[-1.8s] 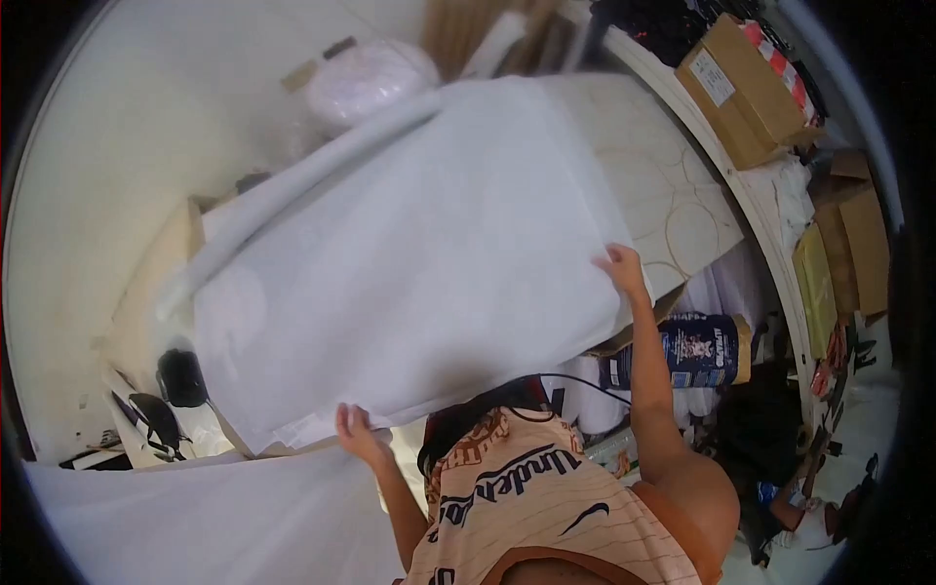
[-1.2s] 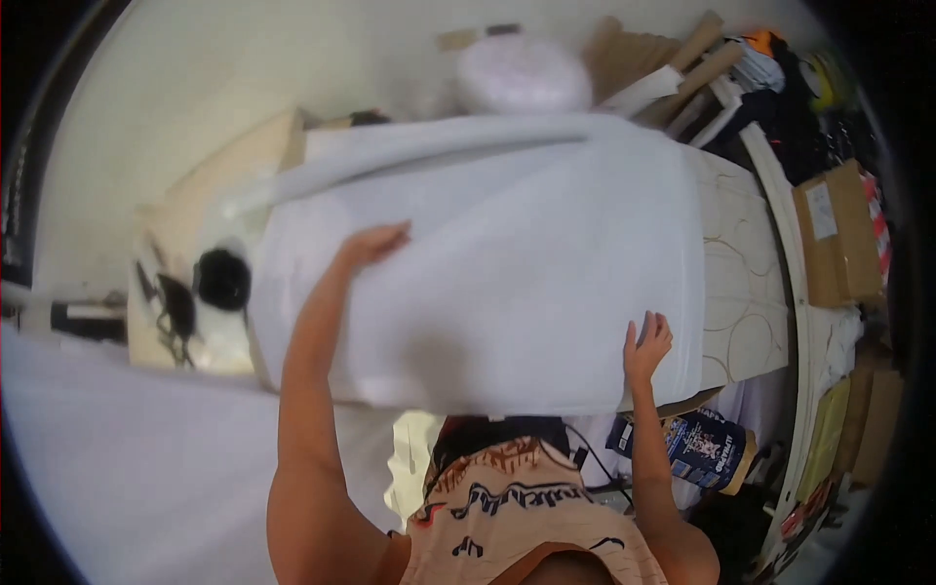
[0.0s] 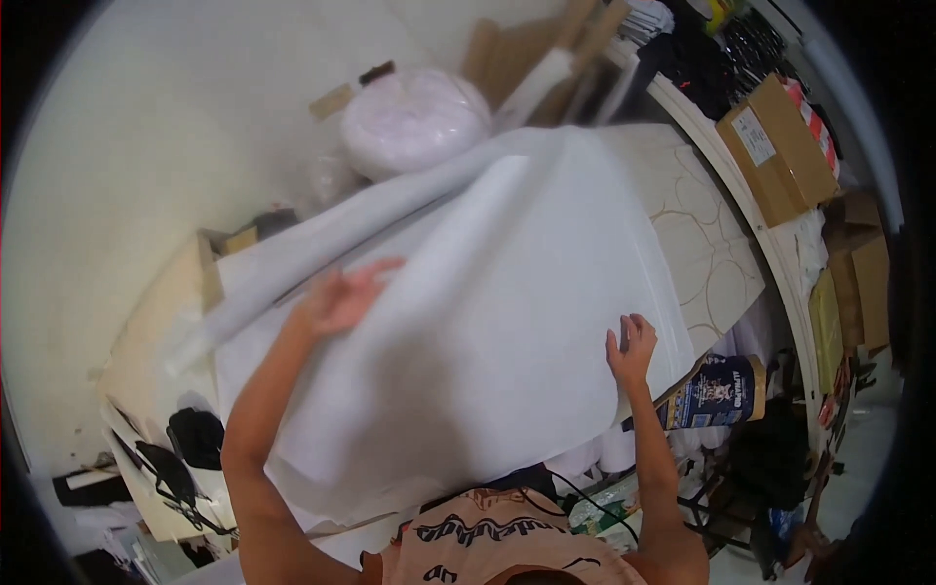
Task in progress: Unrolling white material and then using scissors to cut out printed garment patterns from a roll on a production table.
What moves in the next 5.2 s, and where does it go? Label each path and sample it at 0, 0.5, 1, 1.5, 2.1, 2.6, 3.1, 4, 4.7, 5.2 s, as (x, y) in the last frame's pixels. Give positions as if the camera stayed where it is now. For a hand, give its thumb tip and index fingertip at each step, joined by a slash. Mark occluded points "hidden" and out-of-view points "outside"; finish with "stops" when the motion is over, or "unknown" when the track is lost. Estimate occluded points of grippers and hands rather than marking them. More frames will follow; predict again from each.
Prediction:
white fabric sheet: (461, 344) (460, 329) (458, 326) (435, 320) (440, 319) (496, 477) stops
white fabric sheet: (336, 234) (336, 234) (336, 234) (336, 234) (336, 234) (316, 186) (306, 451) hidden (526, 506) (523, 444)
left hand: (333, 275)/(408, 259) (359, 305)/(327, 263) (344, 277)/(350, 275) (318, 278)/(312, 265) (415, 306)/(393, 273) (405, 309)/(381, 280) (387, 289)/(351, 307) (423, 330)/(371, 299) (219, 566)/(215, 499) (295, 108)/(219, 73)
right hand: (612, 333)/(623, 319) (523, 280)/(554, 246) (558, 258)/(575, 239) (559, 244)/(571, 231) (492, 242)/(495, 226) (457, 130)/(471, 109) (583, 342)/(581, 343) (653, 476)/(682, 431) (735, 462)/(744, 454) (684, 168)/(690, 164)

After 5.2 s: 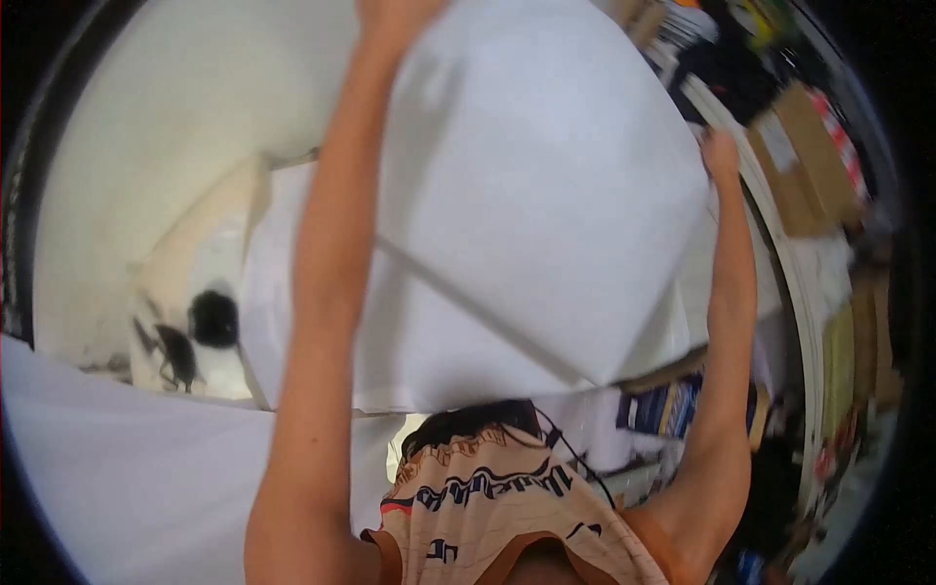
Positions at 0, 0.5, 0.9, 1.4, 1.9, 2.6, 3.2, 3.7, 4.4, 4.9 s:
white fabric sheet: (534, 190) (534, 168) (551, 176) (540, 97) (513, 207) (548, 179) (466, 129) (481, 243) (462, 244) (511, 234)
left hand: outside (360, 141)/(373, 149) (362, 145)/(368, 142) (230, 155)/(239, 143) (309, 294)/(311, 300) (217, 187)/(227, 182) (240, 234)/(239, 235) (308, 331)/(275, 346) (276, 412)/(266, 399) (287, 246)/(273, 255)
right hand: (702, 130)/(709, 131) (674, 165)/(678, 170) (667, 255)/(670, 258) (679, 122)/(684, 127) (665, 252)/(668, 254) (732, 230)/(718, 184) (664, 219)/(670, 208) (656, 272)/(661, 266) (472, 217)/(484, 181) (489, 200)/(507, 179)

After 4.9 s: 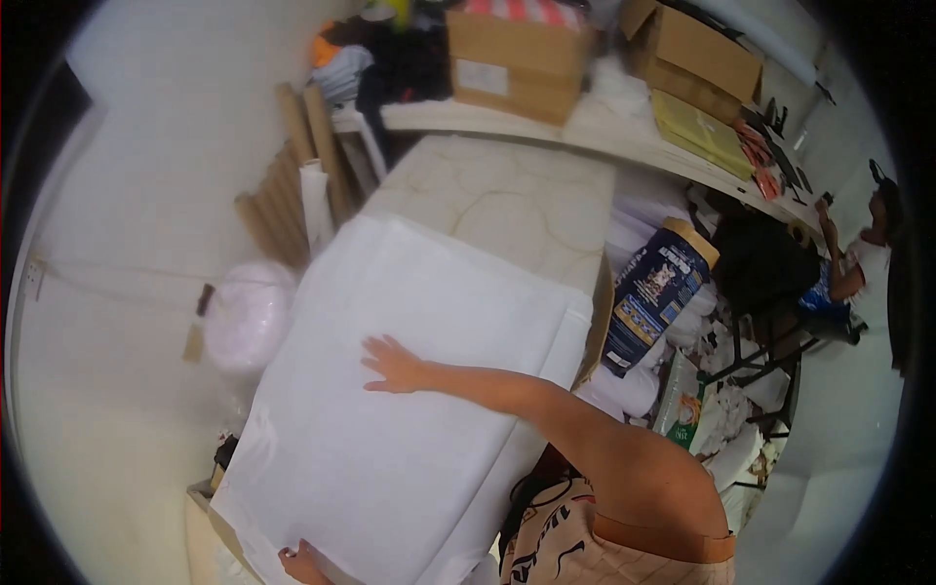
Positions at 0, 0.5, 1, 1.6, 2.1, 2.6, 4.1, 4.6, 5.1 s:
white fabric sheet: (402, 402) (402, 407) (402, 407) (345, 428) (358, 408) (356, 401) (423, 387) (430, 389) (421, 391)
left hand: (297, 536)/(295, 547) (285, 486)/(276, 487) (250, 473)/(243, 457) (240, 512)/(225, 507) (313, 425)/(291, 411) (330, 422)/(302, 409) (367, 410)/(326, 401) (386, 427)/(348, 419) (388, 433)/(351, 427)
right hand: (368, 388)/(363, 359) (381, 385)/(392, 347) (383, 392)/(385, 356) (355, 377)/(358, 335) (390, 333)/(400, 294) (344, 378)/(321, 350) (467, 427)/(440, 436) (477, 439)/(483, 435) (506, 391)/(515, 389)

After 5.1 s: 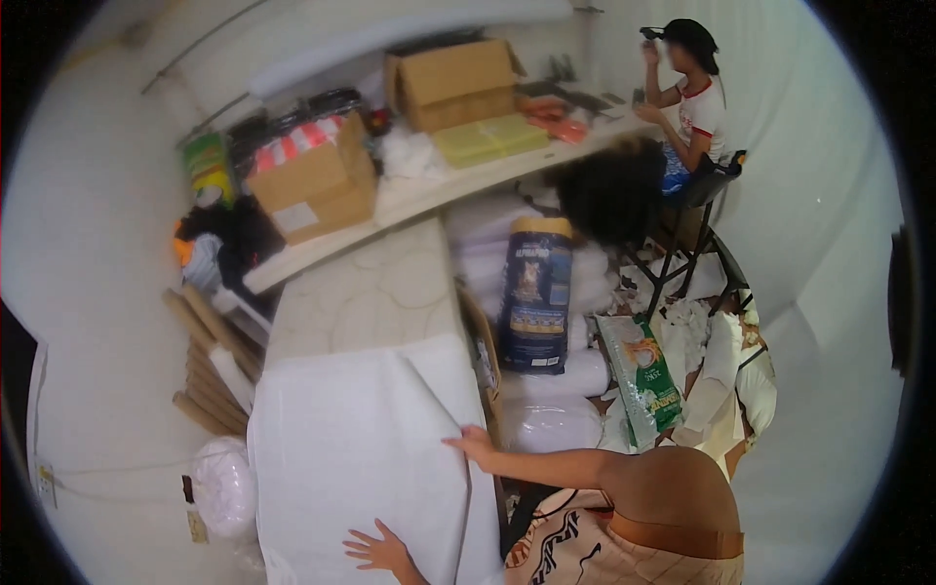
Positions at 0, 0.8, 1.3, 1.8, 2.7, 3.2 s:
white fabric sheet: (373, 475) (387, 496) (379, 493) (371, 487) (359, 490) (359, 490)
left hand: (379, 522)/(350, 533) (427, 574)/(405, 582) outside outside/(429, 584) outside unknown
right hand: (442, 441)/(454, 435) (448, 391)/(460, 365) (440, 429)/(433, 409) (433, 432)/(425, 406) (450, 501)/(429, 472) (438, 481)/(418, 452)

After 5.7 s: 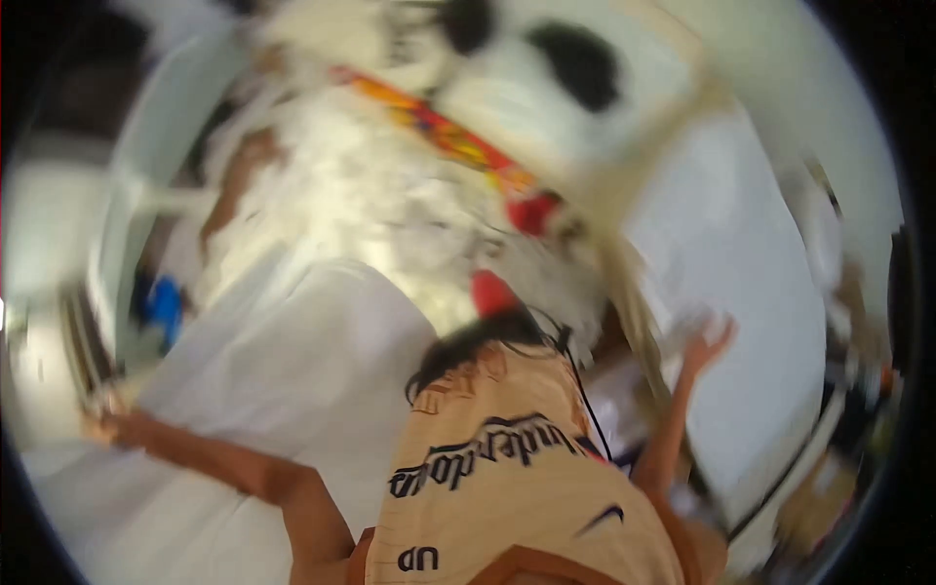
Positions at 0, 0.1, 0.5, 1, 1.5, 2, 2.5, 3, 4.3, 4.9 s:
white roll with printed patterns: hidden hidden (138, 149) (138, 149) (138, 149) (138, 149) (138, 149) (138, 149) (147, 134) (157, 130)
large black scissors: (398, 37) (398, 37) (398, 37) (256, 56) (195, 78) (163, 93) (160, 95) (164, 82) (171, 85) (183, 89)
left hand: (105, 380)/(83, 393) (83, 378)/(72, 383) (86, 300)/(86, 302) (207, 228)/(214, 231) (166, 124)/(170, 126) (149, 139)/(148, 145) (137, 163)/(131, 170) (139, 160)/(133, 165) (148, 185)/(142, 192) (146, 205)/(147, 208)
right hand: (710, 318)/(729, 315) (715, 284)/(733, 279) (400, 88)/(405, 75) (442, 76)/(447, 70) (268, 65)/(267, 65) (170, 94)/(172, 92) (162, 100)/(164, 99) (161, 87)/(165, 86) (169, 93)/(171, 91) (178, 99)/(179, 98)

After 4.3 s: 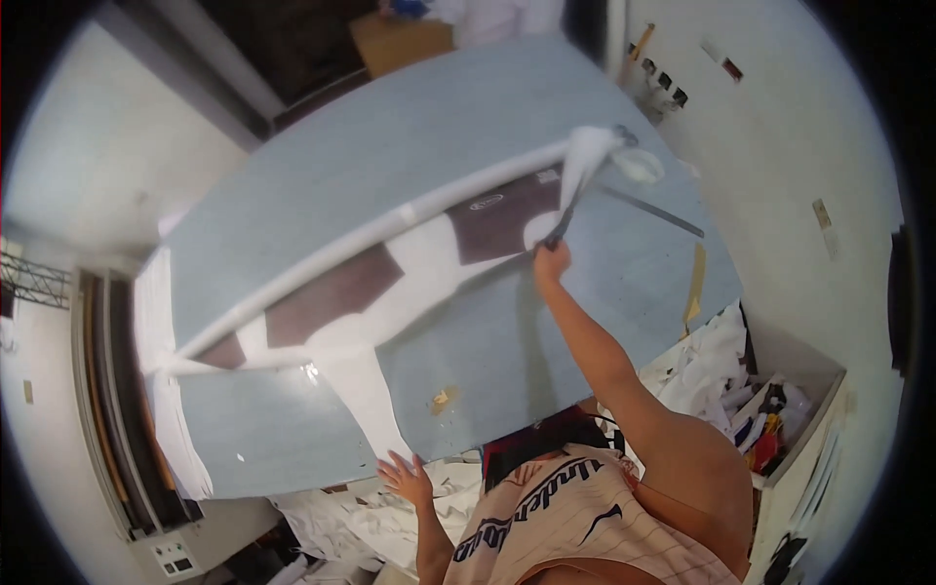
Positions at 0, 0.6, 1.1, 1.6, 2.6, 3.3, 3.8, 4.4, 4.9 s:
white roll with printed patterns: (388, 227) (414, 235) (370, 277) (385, 350) (505, 342) (575, 315) (588, 308) (580, 305) (592, 313)
large black scissors: (560, 228) (584, 281) (615, 310) (630, 342) (723, 329) (610, 222) stops
left hand: (424, 460)/(396, 454) (389, 468)/(389, 469) (400, 506)/(399, 504) (441, 538)/(431, 539) (558, 350)/(560, 345) (645, 285)/(639, 266) (653, 271)/(650, 247) (651, 268)/(646, 247) (682, 283)/(684, 265)
right hand: (545, 246)/(552, 247) (559, 290)/(564, 294) (596, 319)/(594, 319) (613, 350)/(613, 355) (710, 332)/(711, 343) (646, 230)/(646, 223) (703, 243)/(705, 237) (702, 241)/(703, 233) (678, 210)/(677, 202)

